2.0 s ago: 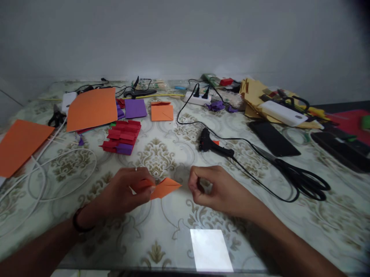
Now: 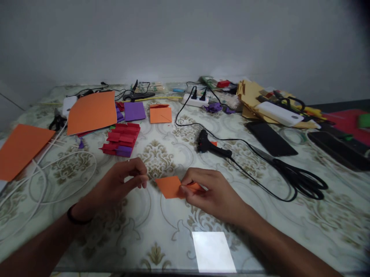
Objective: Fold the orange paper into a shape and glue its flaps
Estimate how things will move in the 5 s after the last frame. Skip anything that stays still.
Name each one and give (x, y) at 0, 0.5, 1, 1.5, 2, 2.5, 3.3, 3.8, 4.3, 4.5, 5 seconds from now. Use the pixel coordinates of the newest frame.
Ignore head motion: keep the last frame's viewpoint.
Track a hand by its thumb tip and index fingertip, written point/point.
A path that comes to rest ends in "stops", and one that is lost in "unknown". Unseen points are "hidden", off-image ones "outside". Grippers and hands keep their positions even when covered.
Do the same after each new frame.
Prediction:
partly folded orange origami paper: (175, 187) (176, 189) (166, 175) (169, 174) (170, 172) (164, 184) (167, 177) (168, 178) (164, 173) (164, 174) (164, 177)
left hand: (150, 177)/(144, 184) (157, 175)/(162, 184) (159, 182)/(162, 175) (149, 183)/(160, 178) (153, 184)/(161, 174) (155, 183)/(158, 181) (154, 189)/(160, 176) (152, 183)/(159, 178) (153, 184)/(163, 176) (154, 186)/(163, 178) (157, 188)/(164, 182)
right hand: (183, 187)/(185, 195) (173, 190)/(174, 193) (175, 181)/(168, 170) (177, 183)/(171, 162) (181, 187)/(180, 191) (180, 193)/(170, 192) (179, 183)/(178, 178) (180, 180)/(176, 180) (177, 178)/(173, 173) (177, 178)/(174, 175) (173, 186)/(171, 184)

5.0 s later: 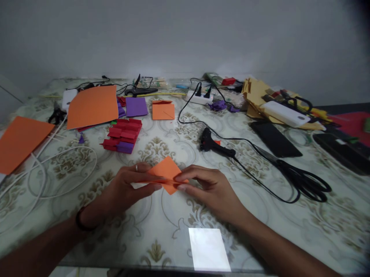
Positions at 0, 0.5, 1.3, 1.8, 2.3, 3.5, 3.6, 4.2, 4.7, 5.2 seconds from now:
partly folded orange origami paper: (166, 175) (163, 174) (160, 179) (159, 180) (159, 180) (159, 181) (159, 181) (161, 176) (162, 179) (164, 179)
left hand: (159, 186)/(167, 180) (159, 180)/(162, 167) (155, 180)/(154, 183) (155, 180)/(156, 183) (158, 183)/(156, 186) (158, 183)/(158, 185) (158, 182)/(155, 186) (157, 179)/(155, 180) (154, 184)/(155, 176) (159, 175)/(161, 174)
right hand: (176, 185)/(174, 182) (178, 182)/(177, 185) (173, 184)/(173, 183) (174, 181)/(177, 189) (174, 182)/(178, 193) (175, 183)/(175, 200) (175, 183)/(175, 200) (175, 180)/(177, 197) (182, 180)/(173, 178) (186, 177)/(174, 167)

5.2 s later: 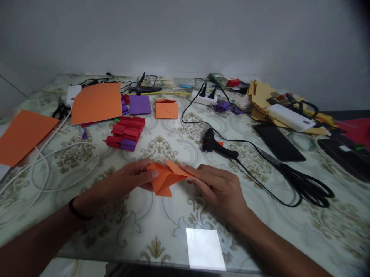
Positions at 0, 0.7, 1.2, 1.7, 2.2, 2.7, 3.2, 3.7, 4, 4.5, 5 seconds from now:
partly folded orange origami paper: (166, 177) (172, 183) (172, 183) (173, 187) (171, 186) (170, 186) (170, 186) (169, 195) (169, 198) (169, 198) (169, 192)
left hand: (162, 172)/(163, 172) (151, 176)/(166, 173) (155, 179)/(166, 181) unknown
right hand: (189, 176)/(177, 165) (181, 175)/(174, 167) (181, 179)/(183, 188) (177, 183)/(185, 198) (177, 185)/(185, 199) (176, 185)/(183, 199) (174, 186)/(180, 198) (173, 192)/(182, 204) (171, 197)/(175, 205) (172, 194)/(179, 206) (176, 186)/(186, 200)

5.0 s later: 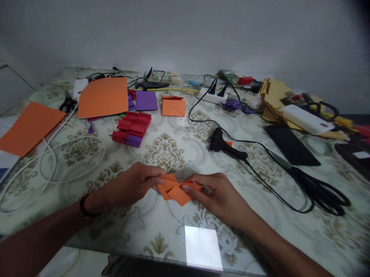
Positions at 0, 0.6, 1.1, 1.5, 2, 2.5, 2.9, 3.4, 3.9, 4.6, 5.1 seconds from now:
partly folded orange origami paper: (175, 189) (180, 185) (178, 184) (176, 191) (176, 195) (183, 187) (182, 191) (180, 188) (180, 196) (177, 221) (171, 227)
left hand: (162, 178)/(164, 190) (165, 178)/(171, 166) (166, 178)/(154, 192) (173, 192)/(176, 194) (168, 191)/(172, 199) (165, 185)/(175, 187) (166, 191)/(175, 194) (163, 187)/(175, 191) (176, 194)/(186, 195) (180, 203)/(182, 198) (177, 212)/(178, 217)
right hand: (182, 185)/(192, 199) (183, 181)/(192, 193) (182, 183)/(184, 190) (181, 192)/(178, 194) (179, 196)/(181, 198) (195, 189)/(196, 191) (197, 191)/(197, 192) (193, 191)/(194, 188) (193, 195)/(195, 195) (185, 203)/(185, 205) (181, 214)/(184, 215)

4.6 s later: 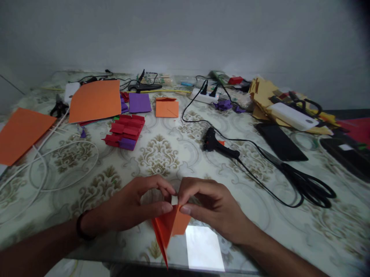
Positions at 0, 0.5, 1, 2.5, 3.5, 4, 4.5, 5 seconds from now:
partly folded orange origami paper: (170, 225) (164, 232) (157, 232) (163, 185) (160, 175) (162, 177) stops
left hand: (173, 207)/(175, 201) (170, 216)/(172, 221) (172, 216)/(169, 224) (165, 190)/(163, 171) (159, 179)/(154, 168) (161, 181)/(167, 181) (156, 180)/(154, 191) (155, 179)/(150, 189)
right hand: (177, 206)/(177, 208) (173, 217)/(177, 218) (171, 221)/(172, 220) (184, 177)/(190, 173) (181, 176)/(181, 182) (179, 178)/(180, 183) (177, 183)/(178, 191) (185, 178)/(176, 183)

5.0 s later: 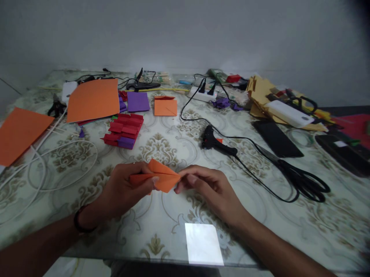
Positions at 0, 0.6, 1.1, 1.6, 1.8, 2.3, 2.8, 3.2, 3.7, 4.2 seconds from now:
partly folded orange origami paper: (160, 176) (160, 176) (167, 180) (165, 182) (163, 178) (163, 169) (169, 176) (168, 186) (172, 179) (174, 195)
left hand: (155, 177)/(150, 187) (157, 177)/(149, 167) (165, 190)/(165, 193) (162, 192)/(162, 202) (160, 187)/(159, 199) (158, 177)/(155, 189) (159, 180)/(154, 183) (160, 188)/(158, 190) (161, 182)/(152, 185) (160, 201)/(162, 166)
right hand: (184, 175)/(175, 180) (179, 176)/(183, 185) (171, 184)/(175, 193) (177, 191)/(177, 195) (181, 186)/(183, 190) (189, 182)/(191, 184) (179, 184)/(186, 191) (174, 191)/(184, 201) (179, 188)/(179, 191) (190, 182)/(183, 186)

